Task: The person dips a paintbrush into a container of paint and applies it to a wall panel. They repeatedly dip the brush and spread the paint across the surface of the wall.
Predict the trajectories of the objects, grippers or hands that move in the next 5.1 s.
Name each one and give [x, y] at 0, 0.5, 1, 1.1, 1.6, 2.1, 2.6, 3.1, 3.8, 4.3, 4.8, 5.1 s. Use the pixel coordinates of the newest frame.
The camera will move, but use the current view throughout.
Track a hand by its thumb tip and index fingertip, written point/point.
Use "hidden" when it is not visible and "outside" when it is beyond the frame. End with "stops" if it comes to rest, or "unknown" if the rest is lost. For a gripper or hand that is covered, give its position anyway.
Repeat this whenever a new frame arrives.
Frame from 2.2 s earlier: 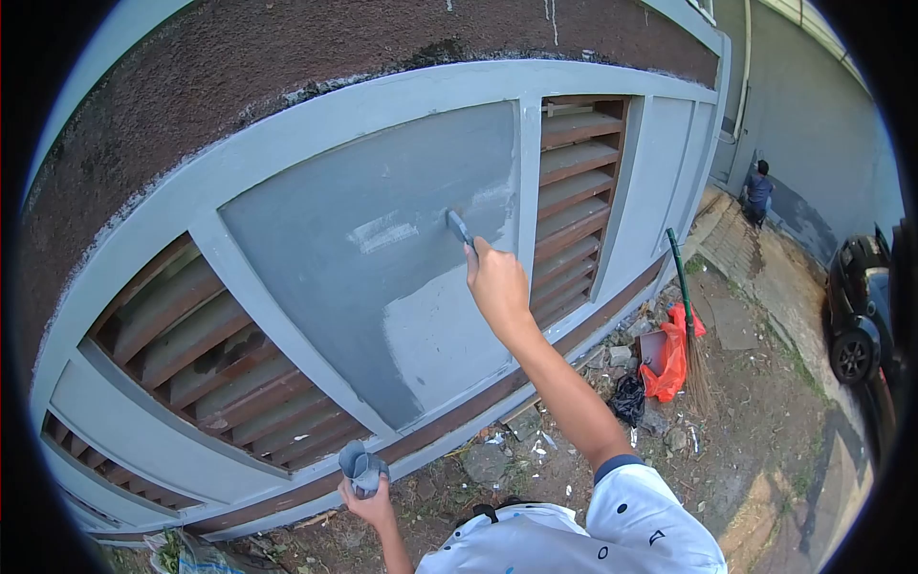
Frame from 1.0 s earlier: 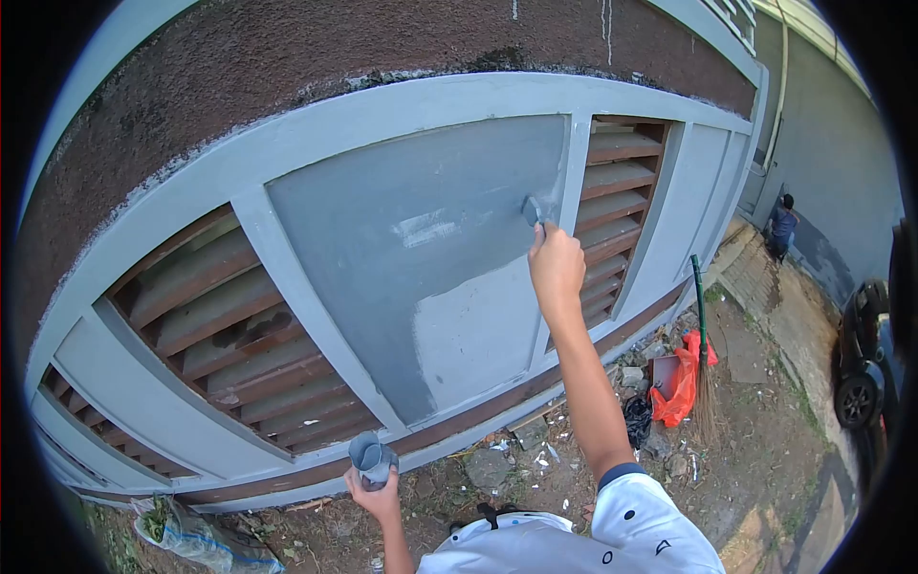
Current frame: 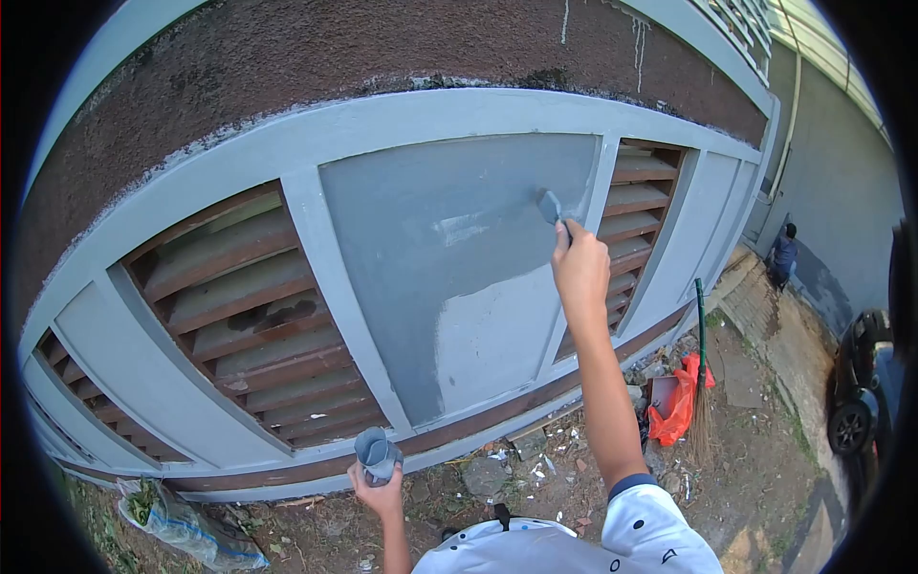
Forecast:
paintbrush coated in gray paint: [554, 212] [465, 257] [423, 264] [426, 257] [550, 225] [448, 262] [543, 224] [428, 259] [568, 253] [459, 321] [580, 255] [601, 172]
small plastic cup of gray paint: [377, 456] [368, 458] [364, 464] [367, 459] [356, 471] [360, 458] [345, 479] [351, 468] [352, 483] [354, 476] [348, 482] [360, 472]
left hand: [396, 466]/[367, 456] [384, 468]/[355, 455] [381, 474]/[352, 462] [385, 472]/[356, 457] [374, 483]/[345, 470] [377, 469]/[350, 454] [362, 488]/[335, 477] [368, 479]/[341, 468] [368, 494]/[342, 483] [370, 488]/[345, 476] [363, 492]/[338, 481] [375, 482]/[349, 473]
right hand: [566, 224]/[567, 238] [481, 273]/[488, 281] [437, 282]/[446, 280] [443, 272]/[448, 269] [559, 233]/[567, 238] [464, 272]/[473, 270] [550, 232]/[559, 232] [445, 272]/[455, 273] [575, 262]/[581, 268] [468, 331]/[476, 329] [591, 265]/[596, 264] [605, 201]/[610, 183]

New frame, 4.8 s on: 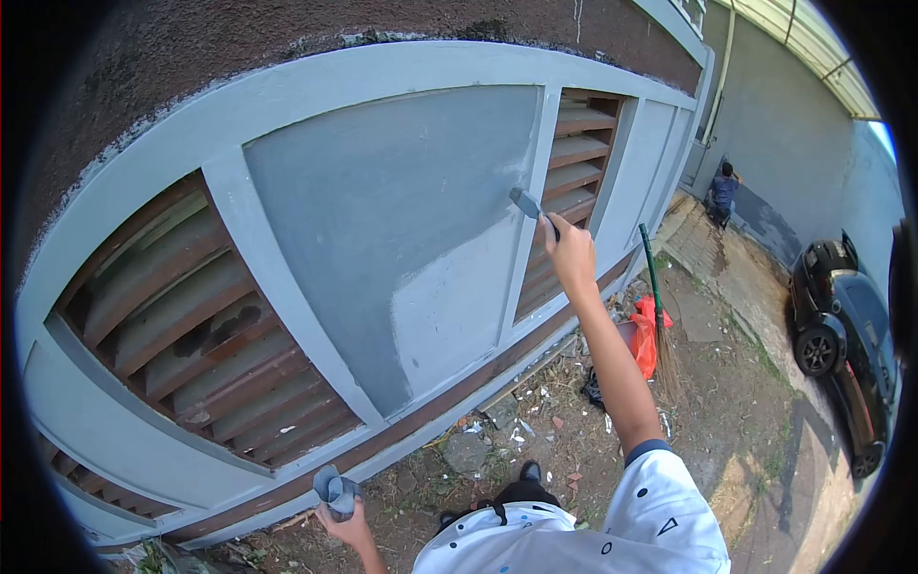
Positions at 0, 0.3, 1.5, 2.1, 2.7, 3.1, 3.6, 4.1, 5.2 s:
paintbrush coated in gray paint: [532, 210] [547, 121] [554, 184] [513, 198] [520, 210] [509, 295] [546, 168] [626, 410] [558, 371]
small plastic cup of gray paint: [337, 494] [346, 480] [409, 486] [445, 474] [454, 469] [453, 475] [424, 480] [463, 444] [502, 412]
left hand: [355, 500]/[327, 495] [364, 487]/[335, 483] [432, 488]/[401, 490] [469, 475]/[439, 479] [475, 472]/[446, 472] [475, 478]/[447, 479] [445, 477]/[414, 485] [478, 448]/[446, 446] [509, 427]/[487, 408]
right hand: [546, 218]/[550, 216] [554, 151]/[557, 132] [562, 199]/[563, 192] [523, 213]/[516, 207] [535, 246]/[531, 217] [519, 303]/[518, 303] [557, 194]/[555, 180] [628, 410]/[627, 416] [568, 368]/[571, 359]

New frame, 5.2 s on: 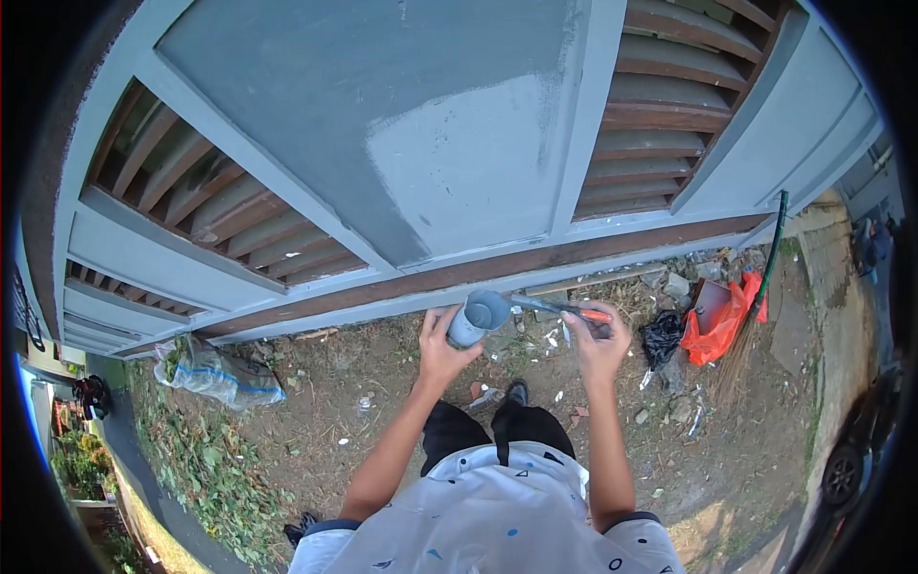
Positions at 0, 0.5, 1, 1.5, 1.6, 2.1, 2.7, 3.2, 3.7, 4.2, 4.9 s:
paintbrush coated in gray paint: [552, 309] [516, 330] [572, 284] [558, 173] [568, 121] [552, 201] outside [553, 228] outside [551, 240] [539, 2]
small plastic cup of gray paint: [476, 319] [491, 323] [498, 312] [447, 306] [435, 310] [423, 329] [446, 322] [440, 323] [452, 315] [421, 310] [377, 284]
left hand: [477, 340]/[459, 306] [491, 347]/[476, 311] [506, 334]/[482, 301] [463, 330]/[433, 301] [450, 331]/[420, 304] [441, 346]/[410, 325] [462, 342]/[431, 320] [457, 342]/[427, 320] [466, 333]/[437, 306] [435, 330]/[407, 304] [385, 304]/[366, 279]
right hand: [566, 314]/[580, 304] [526, 341]/[525, 328] [587, 303]/[599, 307] [568, 198]/[552, 203] [580, 147]/[563, 147] [558, 213]/[557, 221] [638, 8]/[617, 26] [555, 229]/[548, 243] [595, 1]/[573, 16] [556, 239]/[559, 247] [556, 26]/[549, 48]

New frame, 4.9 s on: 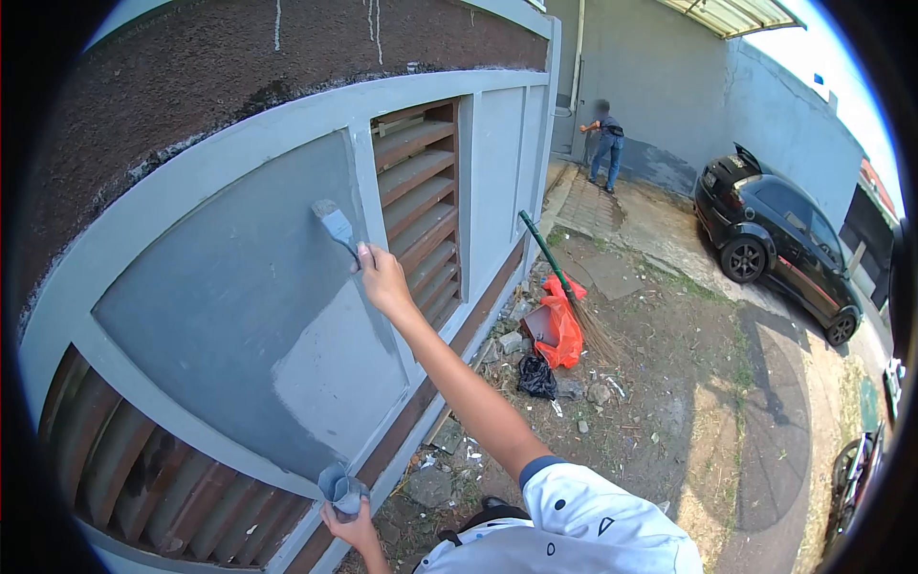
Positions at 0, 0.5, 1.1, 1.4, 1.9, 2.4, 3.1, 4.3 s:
paintbrush coated in gray paint: [341, 232] [406, 368] [363, 282] [400, 370] [378, 316] [385, 339] [385, 346] [400, 410]
small plastic cup of gray paint: [343, 492] [332, 502] [362, 508] [377, 527] [379, 497] [340, 500] [373, 465] [389, 436]
left hand: [361, 500]/[332, 495] [353, 508]/[323, 507] [382, 505]/[355, 513] [396, 524]/[367, 534] [399, 495]/[368, 502] [356, 500]/[325, 508] [390, 473]/[357, 468] [406, 447]/[374, 441]
right hand: [360, 243]/[357, 259] [406, 366]/[419, 370] [376, 290]/[375, 288] [406, 375]/[409, 379] [386, 317]/[389, 324] [393, 345]/[395, 343] [400, 345]/[401, 341] [411, 410]/[402, 404]

